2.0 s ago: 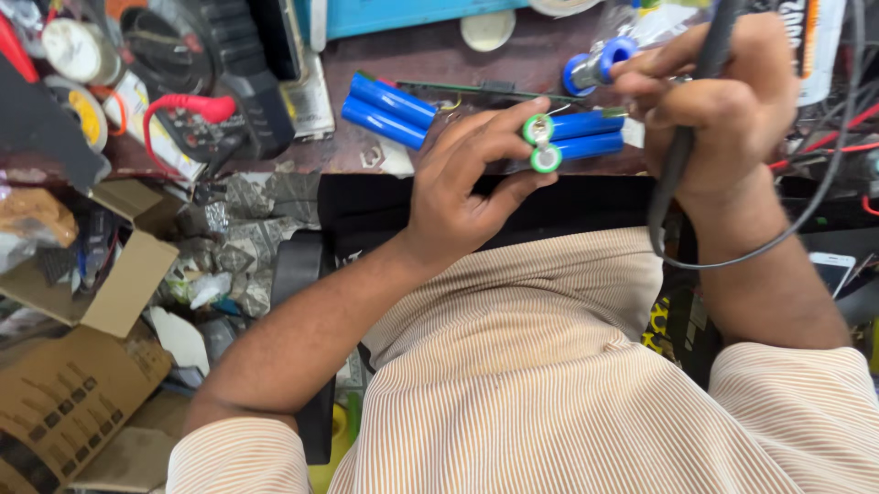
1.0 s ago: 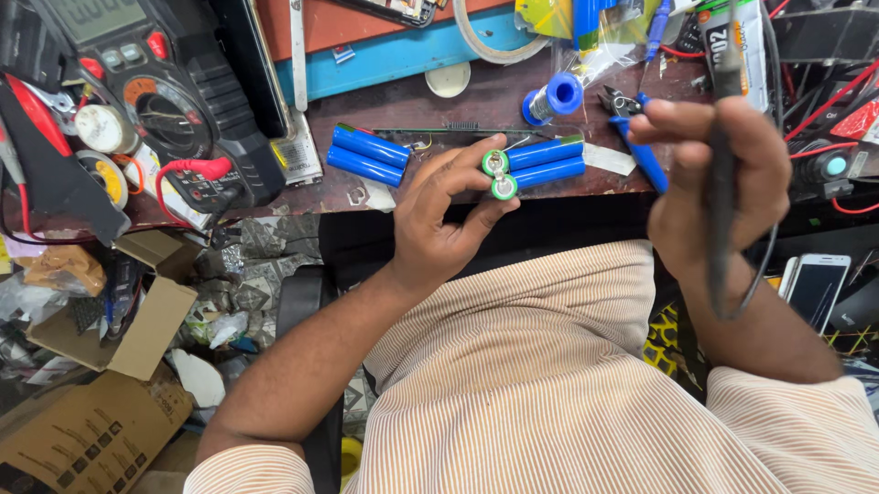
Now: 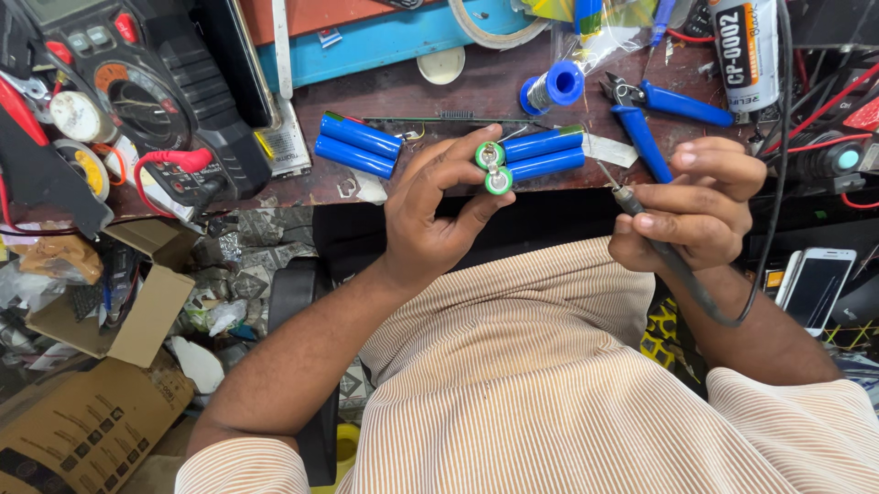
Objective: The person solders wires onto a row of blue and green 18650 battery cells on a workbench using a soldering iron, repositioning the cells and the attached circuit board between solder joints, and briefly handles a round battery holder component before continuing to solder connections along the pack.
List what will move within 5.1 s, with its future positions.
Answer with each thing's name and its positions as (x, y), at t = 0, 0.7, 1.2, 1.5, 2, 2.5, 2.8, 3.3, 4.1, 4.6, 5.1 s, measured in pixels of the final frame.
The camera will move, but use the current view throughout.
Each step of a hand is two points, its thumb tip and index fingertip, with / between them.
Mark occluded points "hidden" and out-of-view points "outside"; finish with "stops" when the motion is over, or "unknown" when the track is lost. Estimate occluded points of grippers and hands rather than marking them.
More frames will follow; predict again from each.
soldering iron: (657, 242) (654, 255) (652, 252) (651, 250) (648, 251) (649, 252) (653, 254) (648, 254) (645, 251) (643, 254) (622, 248)
green battery cell pair: (494, 169) (497, 186) (495, 181) (493, 179) (492, 183) (490, 185) (491, 187) (490, 187) (484, 181) (484, 185) (492, 193)
left hand: (516, 201)/(484, 173) (519, 217)/(485, 191) (515, 214)/(485, 186) (513, 212)/(484, 184) (513, 216)/(484, 189) (512, 216)/(480, 190) (513, 218)/(481, 191) (511, 219)/(482, 192) (506, 215)/(476, 187) (507, 218)/(477, 190) (510, 226)/(476, 201)
right hand: (611, 216)/(636, 215) (612, 222)/(633, 226) (610, 221)/(633, 226) (608, 220)/(632, 223) (605, 223)/(629, 229) (608, 221)/(631, 224) (608, 219)/(634, 221) (603, 223)/(628, 223) (605, 219)/(625, 222) (603, 221)/(624, 226) (564, 220)/(594, 207)

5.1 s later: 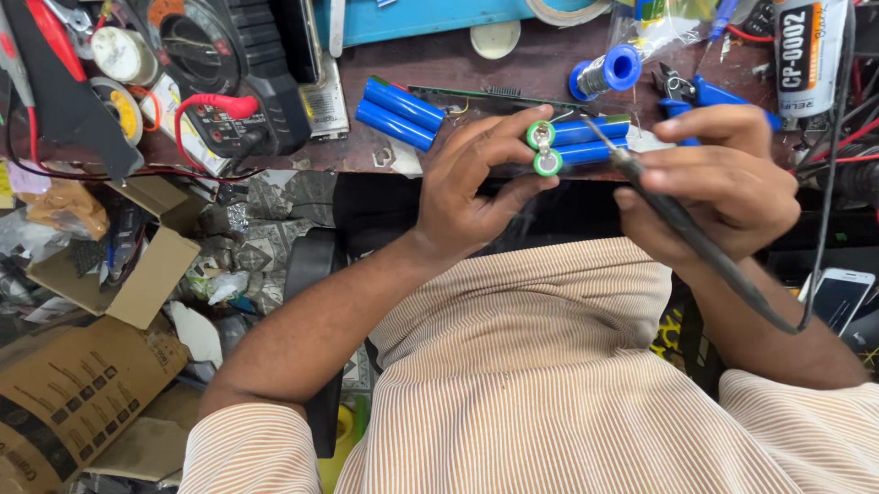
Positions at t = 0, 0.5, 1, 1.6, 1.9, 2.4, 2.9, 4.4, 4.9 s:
soldering iron: (673, 214) (661, 215) (664, 216) (664, 211) (662, 213) (676, 211) (646, 219) (536, 199) (541, 194)
green battery cell pair: (544, 148) (550, 148) (554, 149) (552, 143) (552, 144) (552, 146) (533, 156) (496, 152) (500, 147)
blue battery cell pair: (400, 114) (400, 114) (400, 114) (400, 114) (400, 114) (400, 114) (400, 114) (412, 106) (419, 106)
right hand: (614, 183)/(650, 169) (609, 187)/(626, 169) (614, 186)/(630, 172) (615, 184)/(629, 166) (616, 190)/(630, 169) (622, 179)/(645, 167) (568, 191)/(623, 210) (504, 178)/(524, 198) (509, 165)/(528, 194)

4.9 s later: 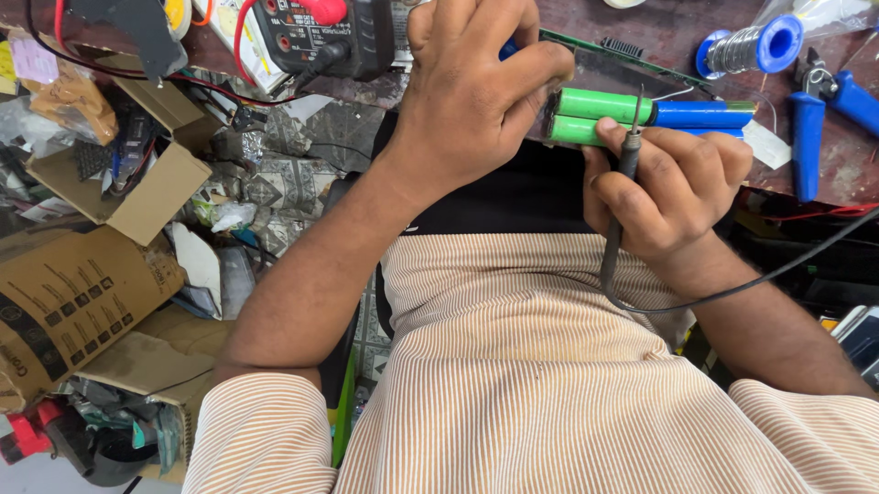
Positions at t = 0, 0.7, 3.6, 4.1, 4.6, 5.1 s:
green battery cell pair: (597, 117) (597, 112) (581, 83) stops
blue battery cell pair: (508, 51) (510, 66) (522, 69) (487, 57) (480, 53) (481, 20)
blue-handled wire cutters: (824, 107) (824, 107) (824, 107) (824, 107) (824, 107) (823, 86)
left hand: (546, 77)/(560, 75) (542, 100)/(523, 95) (518, 102)/(508, 91) (496, 88)/(480, 83) (489, 84)/(478, 79) (513, 93)/(511, 69)
right hand: (595, 140)/(610, 176) (597, 136)/(615, 173) outside unknown

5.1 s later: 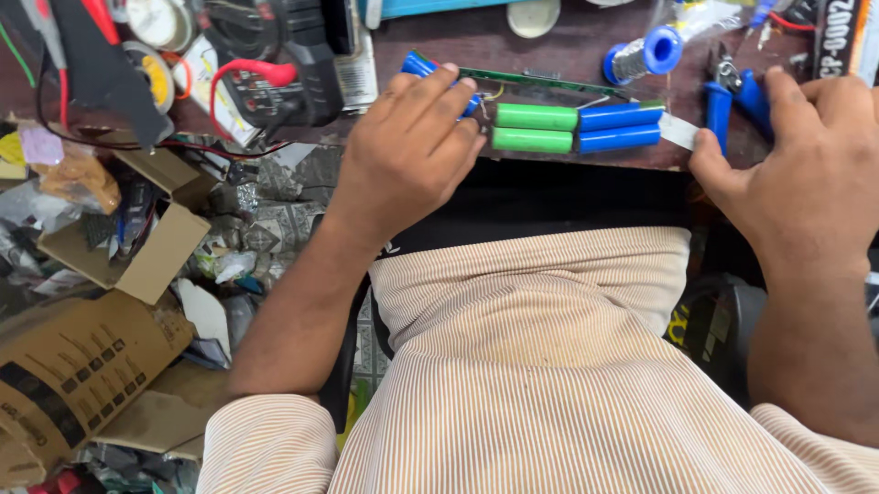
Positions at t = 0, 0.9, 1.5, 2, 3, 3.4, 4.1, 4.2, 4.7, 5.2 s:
blue battery cell pair: (437, 82) (422, 68) (429, 71) (437, 73) (462, 91) stops
narrow green circuit board: (543, 82) (543, 82) (542, 72) (544, 73) (548, 66) (546, 65) (534, 68) stops
blue-handled wire cutters: (732, 99) (556, 213) (565, 193) (546, 136) (555, 118) (544, 121) (529, 107) stops
left hand: (472, 137)/(467, 119) (466, 101)/(480, 80) (488, 71)/(480, 71) (482, 57)/(479, 51) (496, 34)/(490, 39) (501, 36)/(489, 43) (494, 42)/(502, 51) (495, 45)/(500, 51) (496, 43)/(501, 55) (498, 43)/(503, 59)
right hand: (730, 152)/(778, 100) (556, 248)/(546, 191) (551, 217)/(564, 149) (534, 163)/(562, 104) (558, 147)/(578, 90) (550, 151)/(567, 93) (546, 138)/(551, 81) (546, 135)/(554, 78) (548, 137)/(553, 78) (546, 131)/(544, 77)

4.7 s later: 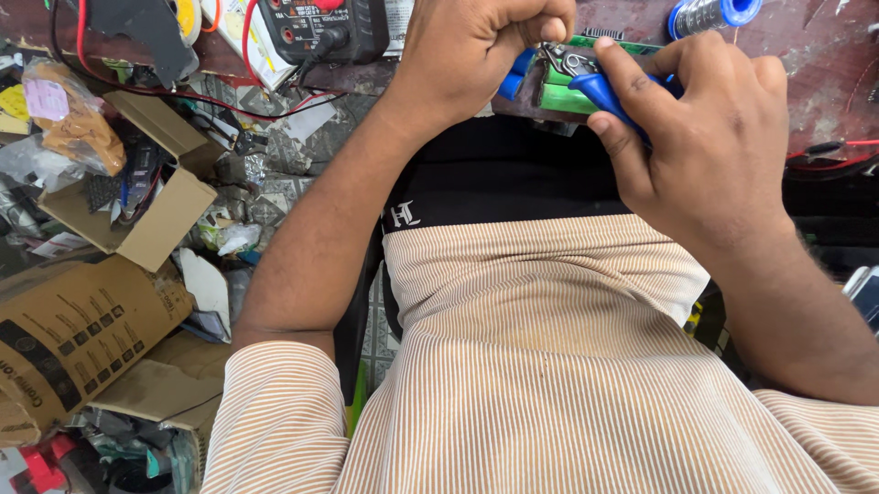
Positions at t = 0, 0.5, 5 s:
blue-handled wire cutters: (593, 84) (595, 80) (817, 87)
left hand: (555, 18)/(559, 31) (559, 18)/(561, 35) (537, 6)/(517, 21)
right hand: (602, 122)/(616, 58) (601, 115)/(606, 56) (787, 134)/(826, 83)

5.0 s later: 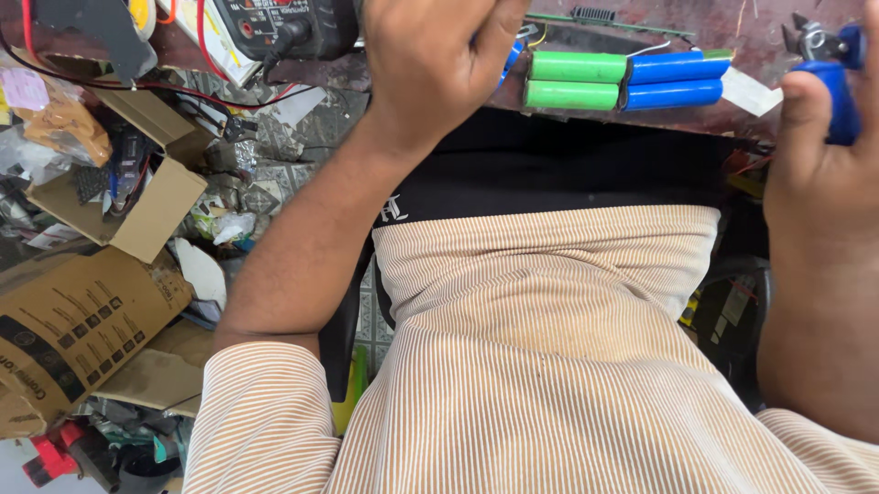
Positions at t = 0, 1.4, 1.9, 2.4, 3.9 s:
blue battery cell pair: (511, 58) (481, 52) (507, 44) (512, 58) (527, 48)
blue-handled wire cutters: (828, 71) (844, 21) hidden hidden (828, 23)
right hand: (794, 121)/(838, 65) (716, 72)/(757, 25) unknown

